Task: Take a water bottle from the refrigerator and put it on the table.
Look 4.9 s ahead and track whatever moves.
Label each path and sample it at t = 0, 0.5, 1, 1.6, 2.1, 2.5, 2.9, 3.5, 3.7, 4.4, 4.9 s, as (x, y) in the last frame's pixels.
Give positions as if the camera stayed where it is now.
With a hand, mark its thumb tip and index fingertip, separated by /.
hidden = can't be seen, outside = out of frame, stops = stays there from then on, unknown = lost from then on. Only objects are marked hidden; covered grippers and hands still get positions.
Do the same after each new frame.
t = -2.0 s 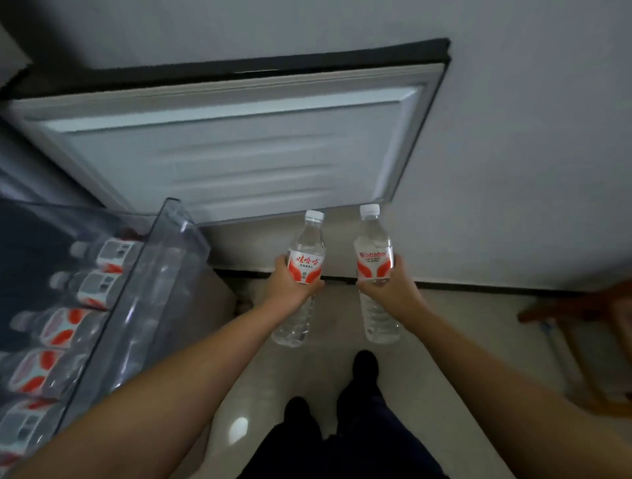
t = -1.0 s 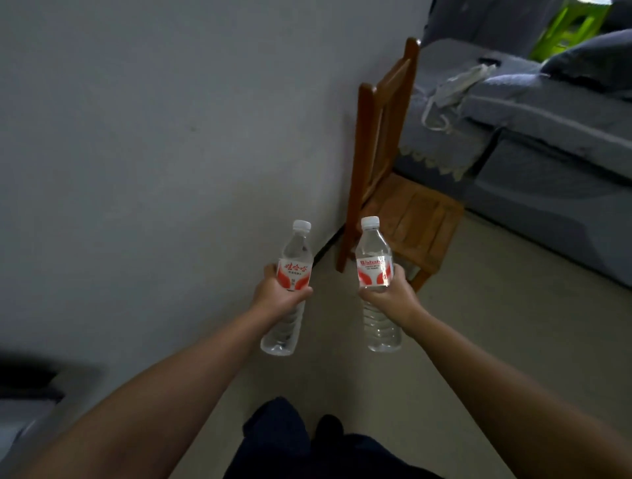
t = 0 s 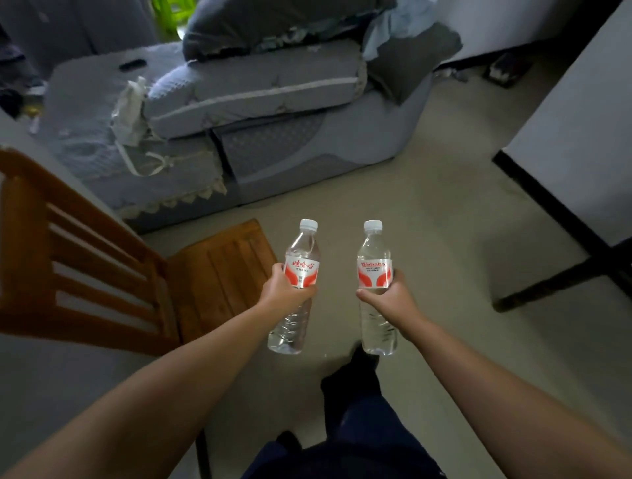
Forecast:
clear water bottle with red and white label: (296, 287) (387, 179) (426, 116) (491, 89) (586, 83) outside outside outside outside outside outside
clear water bottle with red and white label: (376, 287) (458, 195) (484, 137) (533, 127) outside outside outside outside outside outside outside
left hand: (318, 285)/(292, 266) (404, 180)/(383, 171) (439, 119)/(425, 113) (503, 94)/(493, 97) (598, 89)/(590, 85) outside outside outside outside outside outside
right hand: (358, 293)/(375, 275) (441, 193)/(450, 191) (469, 132)/(481, 133) (522, 116)/(530, 126) (624, 112)/outside outside outside outside outside outside outside

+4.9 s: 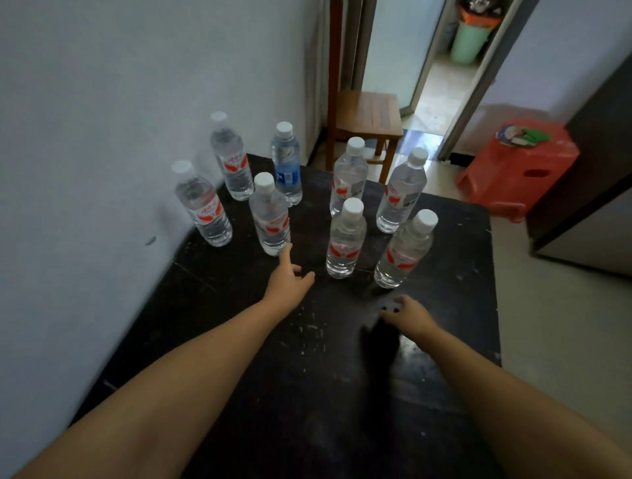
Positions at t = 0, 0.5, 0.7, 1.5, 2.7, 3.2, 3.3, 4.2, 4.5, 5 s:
left hand: (314, 273)/(290, 243) (159, 441)/(153, 450) outside unknown
right hand: (381, 313)/(393, 300) (233, 413)/(239, 406) outside outside unknown

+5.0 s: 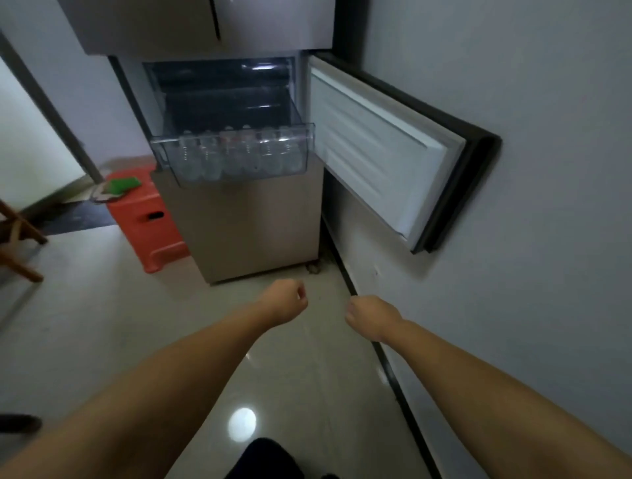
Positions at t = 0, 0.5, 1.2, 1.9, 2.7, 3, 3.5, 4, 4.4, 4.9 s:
clear water bottle with red and white label: (268, 151) (268, 151) (268, 151) (275, 148) (259, 128) (243, 128) (243, 109) (264, 91) (299, 126) (330, 224)
clear water bottle with red and white label: (287, 149) (287, 149) (287, 149) (293, 150) (293, 152) (282, 148) (275, 122) (301, 112) (333, 144) (379, 258)
left hand: (304, 295)/(301, 299) (260, 188)/(260, 193) (269, 111)/(271, 118) (282, 146)/(265, 144) (258, 117)/(252, 125) (240, 110)/(249, 122) (250, 95)/(258, 106) (276, 82)/(287, 93) (311, 121)/(319, 123) (350, 217)/(356, 229)
right hand: (351, 311)/(359, 323) (290, 195)/(293, 202) (285, 101)/(284, 109) (289, 147)/(293, 149) (282, 147)/(298, 133) (271, 135)/(280, 141) (266, 97)/(270, 112) (279, 88)/(289, 95) (310, 126)/(332, 124) (362, 235)/(396, 240)

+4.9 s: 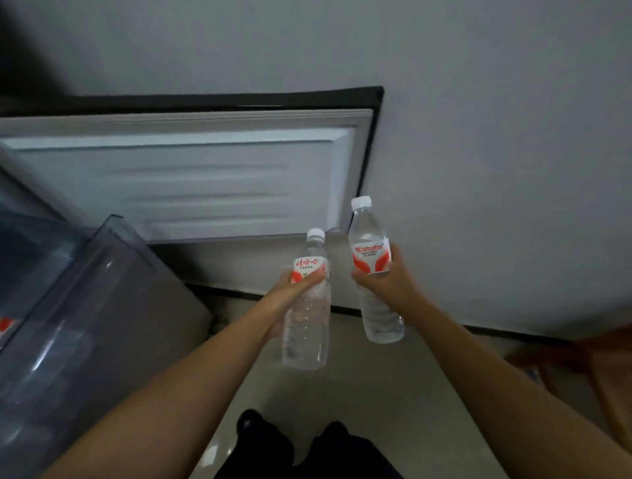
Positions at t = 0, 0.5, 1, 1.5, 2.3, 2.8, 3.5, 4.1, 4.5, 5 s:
clear water bottle with red and white label: (308, 299) (423, 286) (491, 286) outside outside outside hidden hidden hidden hidden
clear water bottle with red and white label: (374, 272) (498, 330) (547, 357) outside outside outside hidden hidden hidden hidden
left hand: (328, 273)/(321, 272) (454, 282)/(439, 265) (524, 295)/(515, 273) outside outside outside unknown
right hand: (349, 274)/(369, 244) (478, 314)/(514, 299) (538, 326)/(588, 334) outside outside unknown

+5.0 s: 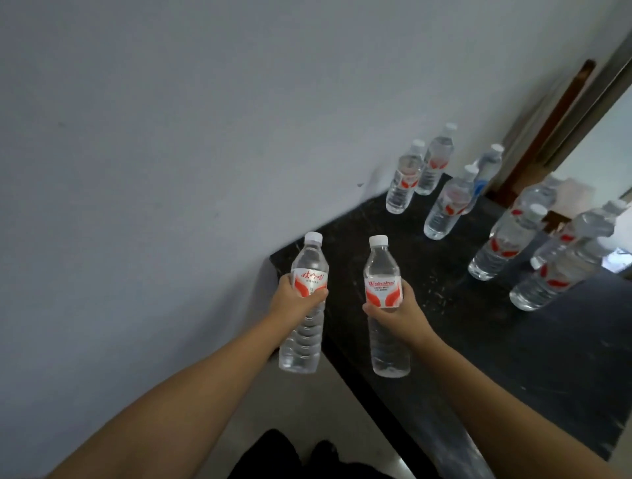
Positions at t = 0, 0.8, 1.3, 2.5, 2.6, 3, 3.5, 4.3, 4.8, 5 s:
clear water bottle with red and white label: (305, 303) (374, 207) (370, 209) (367, 203) (367, 203) (367, 203) hidden hidden hidden hidden
clear water bottle with red and white label: (385, 306) (430, 262) (423, 270) (418, 235) (418, 235) (418, 235) hidden hidden hidden hidden
left hand: (326, 289)/(302, 276) (387, 199)/(376, 182) (380, 202)/(373, 184) (308, 288)/(307, 292) (287, 303)/(286, 310) (164, 383)/(163, 381) outside unknown
right hand: (364, 306)/(390, 278) (405, 227)/(436, 223) (396, 230)/(427, 225) (348, 309)/(346, 310) (327, 320)/(331, 323) (229, 352)/(234, 351) outside outside unknown

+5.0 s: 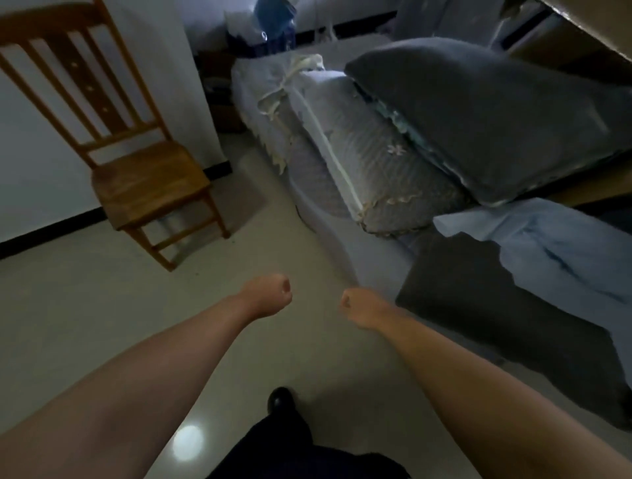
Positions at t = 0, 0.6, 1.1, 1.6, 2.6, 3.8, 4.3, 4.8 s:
left hand: (286, 291)/(282, 294) (192, 206)/(192, 212) (98, 171)/(101, 179) outside outside outside outside outside
right hand: (347, 304)/(347, 310) (246, 206)/(253, 216) (143, 156)/(149, 165) outside/(5, 183) outside outside outside outside

